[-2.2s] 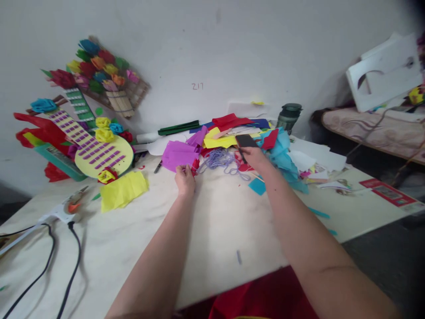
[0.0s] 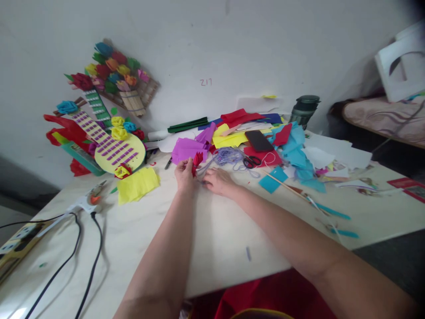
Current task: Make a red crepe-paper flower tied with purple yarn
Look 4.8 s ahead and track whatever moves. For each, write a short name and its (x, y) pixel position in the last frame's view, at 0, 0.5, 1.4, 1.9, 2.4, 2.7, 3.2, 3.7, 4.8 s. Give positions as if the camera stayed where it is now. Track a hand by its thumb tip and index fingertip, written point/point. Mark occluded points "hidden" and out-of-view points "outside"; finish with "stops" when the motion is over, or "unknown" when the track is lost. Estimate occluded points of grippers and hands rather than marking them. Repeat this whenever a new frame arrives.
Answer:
folded red crepe paper: (197, 162) (212, 171) (208, 166) (206, 177) (203, 175) (204, 175) (202, 175) hidden (213, 187)
left hand: (193, 158)/(192, 162) (211, 164)/(211, 165) (213, 166)/(212, 172) (212, 174)/(210, 178) (209, 172)/(208, 176) stops
right hand: (204, 186)/(203, 184) (216, 165)/(218, 164) (218, 175)/(220, 174) (247, 195)/(236, 189) (247, 198)/(237, 185) (266, 181)/(255, 172) (276, 159)/(270, 160) (249, 156)/(250, 153) (211, 176)/(212, 178)

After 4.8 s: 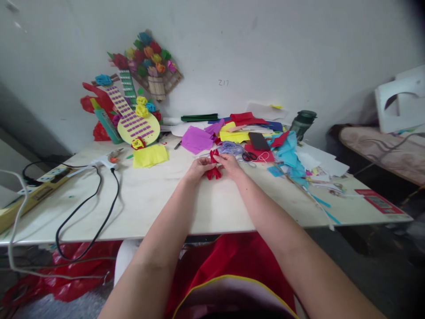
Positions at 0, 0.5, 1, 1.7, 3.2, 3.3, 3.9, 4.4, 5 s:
left hand: (218, 165)/(214, 163) (218, 166)/(213, 161) (218, 168)/(214, 160) (216, 165)/(212, 156) (205, 157)/(209, 155) (208, 161)/(209, 155) (213, 169)/(216, 155) (214, 166)/(212, 158) (216, 167)/(216, 155)
right hand: (214, 156)/(214, 160) (220, 156)/(219, 155) (221, 158)/(221, 155) (222, 158)/(222, 157) (217, 159)/(217, 158) (218, 158)/(218, 158) (219, 158)/(222, 160) (215, 164)/(215, 162) (213, 162)/(213, 164)

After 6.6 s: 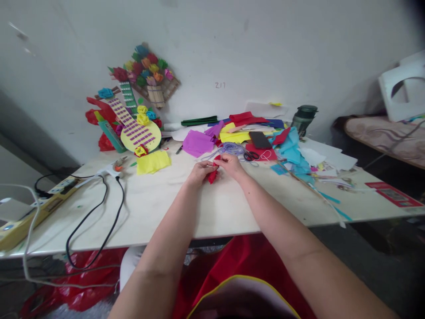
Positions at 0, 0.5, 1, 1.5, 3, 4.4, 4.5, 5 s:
folded red crepe paper: (214, 171) (213, 170) (213, 170) (212, 166) (210, 166) (208, 167) (207, 168) (201, 164)
left hand: (217, 168)/(214, 166) (216, 168)/(215, 165) (217, 168)/(216, 164) (214, 169)/(215, 162) (213, 167)/(213, 160) (211, 164)/(210, 161) (212, 162)/(210, 161) (203, 157)/(201, 156)
right hand: (214, 160)/(220, 166) (216, 162)/(216, 164) (215, 165)/(213, 164) (217, 164)/(214, 163) (215, 165)/(215, 168) (212, 168)/(210, 167) (211, 169)/(209, 168) (208, 168)/(204, 163)

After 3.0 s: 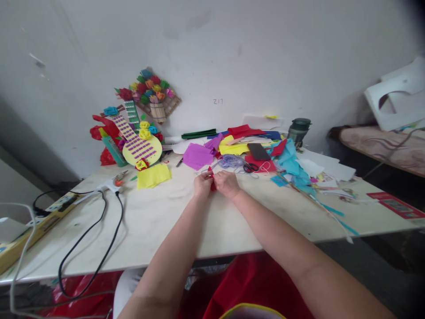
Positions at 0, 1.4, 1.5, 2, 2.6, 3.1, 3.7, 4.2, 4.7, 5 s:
folded red crepe paper: (211, 179) (209, 180) (208, 181) (202, 177) (216, 184) (218, 181) (219, 180) stops
left hand: (214, 180)/(214, 172) (212, 177)/(211, 174) (212, 175)/(211, 174) (203, 170)/(202, 169) (221, 180)/(214, 168) (222, 176)/(218, 183) (222, 175)/(218, 182) (218, 174)/(218, 180) (222, 180)/(217, 183) (222, 181)/(217, 184)
right hand: (215, 178)/(216, 180) (213, 181)/(211, 180) (212, 182)/(210, 181) (209, 181)/(205, 176) (214, 170)/(217, 177) (217, 168)/(220, 173) (218, 168)/(221, 172) (219, 171)/(218, 172) stops

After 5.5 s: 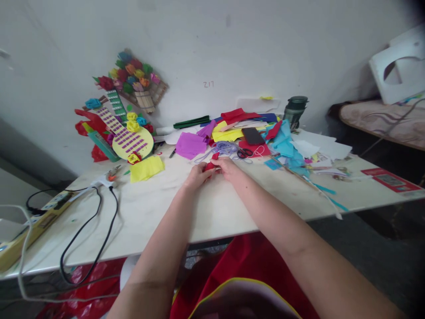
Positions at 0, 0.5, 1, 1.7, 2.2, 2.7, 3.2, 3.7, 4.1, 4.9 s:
left hand: (215, 170)/(210, 173) (213, 166)/(209, 172) (214, 168)/(211, 172) (204, 158)/(203, 162) (213, 168)/(208, 163) (213, 168)/(211, 165) (211, 170)/(209, 164) (206, 167)/(206, 163) stops
right hand: (209, 160)/(212, 162) (209, 156)/(210, 161) (207, 160)/(215, 164) (211, 159)/(216, 163) (209, 158)/(212, 164) (210, 158)/(213, 162) (209, 158)/(212, 162) (217, 157)/(214, 154) (217, 161)/(212, 159) (215, 164)/(211, 161)

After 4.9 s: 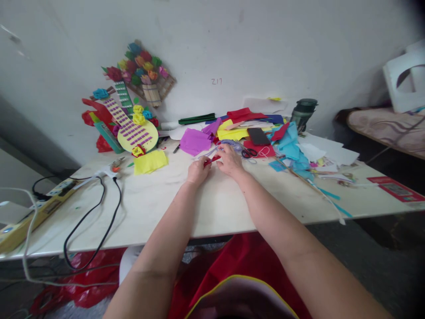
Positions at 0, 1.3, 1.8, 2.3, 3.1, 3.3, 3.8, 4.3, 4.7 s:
left hand: (209, 165)/(210, 161) (210, 163)/(212, 160) (210, 160)/(210, 165) (210, 160)/(210, 166) (212, 160)/(210, 167) (210, 159)/(209, 166) (205, 155)/(207, 161) (206, 154)/(208, 161) (213, 159)/(215, 165)
right hand: (219, 162)/(215, 158) (215, 162)/(215, 162) (215, 161)/(214, 162) (214, 159)/(213, 160) (213, 159)/(214, 164) (212, 161)/(210, 160) (206, 171)/(207, 157) (213, 157)/(209, 162) (213, 155)/(215, 159)

